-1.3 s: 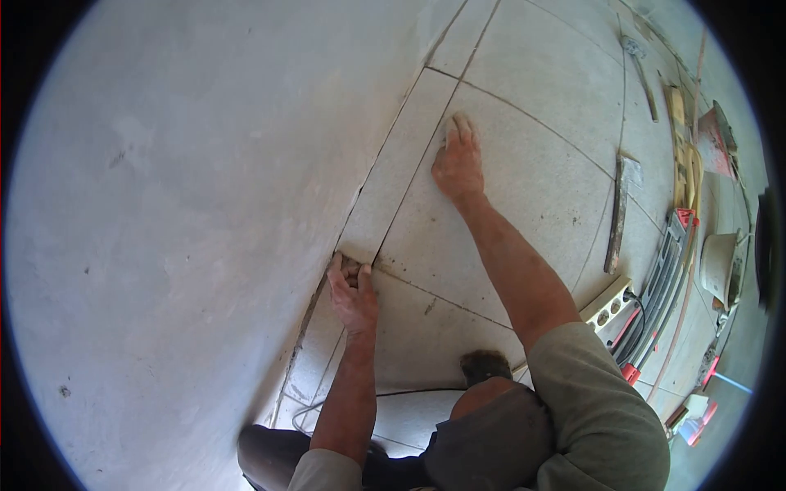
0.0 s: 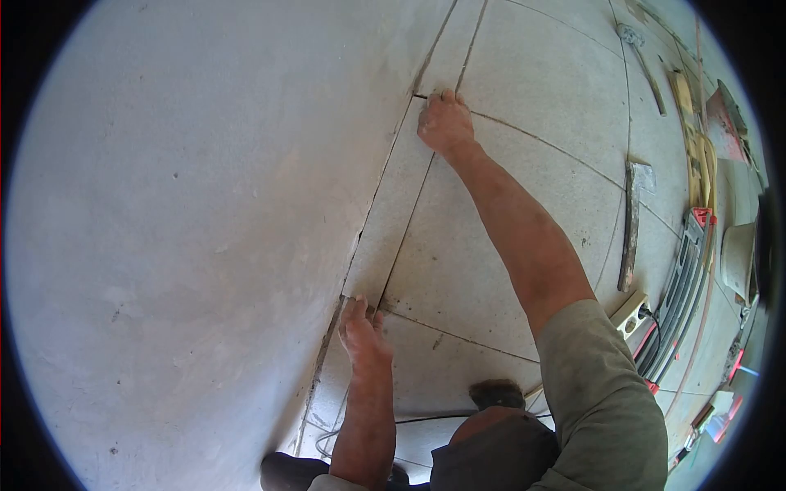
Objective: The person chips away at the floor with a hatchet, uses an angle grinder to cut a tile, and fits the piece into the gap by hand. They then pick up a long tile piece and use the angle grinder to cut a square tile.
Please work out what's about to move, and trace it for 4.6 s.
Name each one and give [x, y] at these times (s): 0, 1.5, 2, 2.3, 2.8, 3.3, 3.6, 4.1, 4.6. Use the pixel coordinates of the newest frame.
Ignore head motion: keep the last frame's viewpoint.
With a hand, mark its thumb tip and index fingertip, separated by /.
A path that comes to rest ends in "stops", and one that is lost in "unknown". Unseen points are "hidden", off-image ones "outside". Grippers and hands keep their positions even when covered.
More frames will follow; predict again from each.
long narrow tile piece: [393, 203] [593, 434] hidden hidden hidden hidden hidden hidden hidden
left hand: [357, 297]/[357, 297] [590, 444]/[568, 457] unknown
right hand: [424, 121]/[430, 108] [617, 482]/[620, 423] unknown

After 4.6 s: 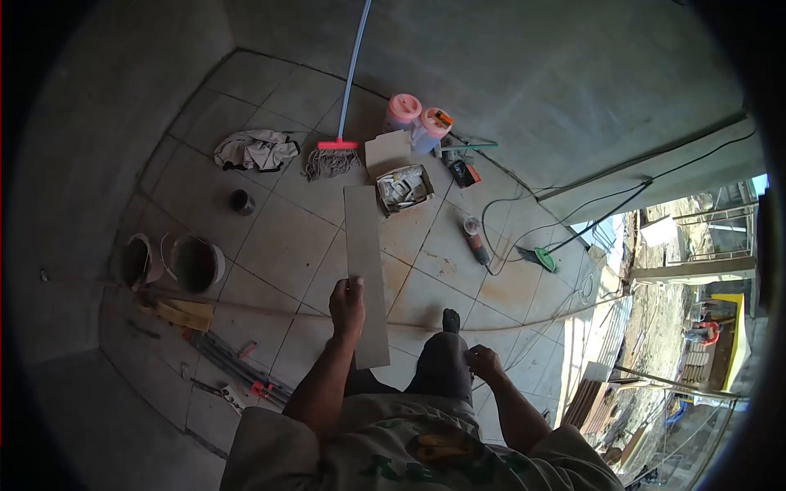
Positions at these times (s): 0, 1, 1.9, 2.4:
long narrow tile piece: [366, 277] [440, 392] outside outside
orange and black angle grinder: [475, 242] [478, 239] [518, 348] [503, 418]
left hand: [357, 277]/[355, 290] [436, 395]/[443, 393] outside outside
right hand: [465, 352]/[467, 354] [472, 244]/[483, 235] [519, 350]/[518, 339] [504, 419]/[502, 407]

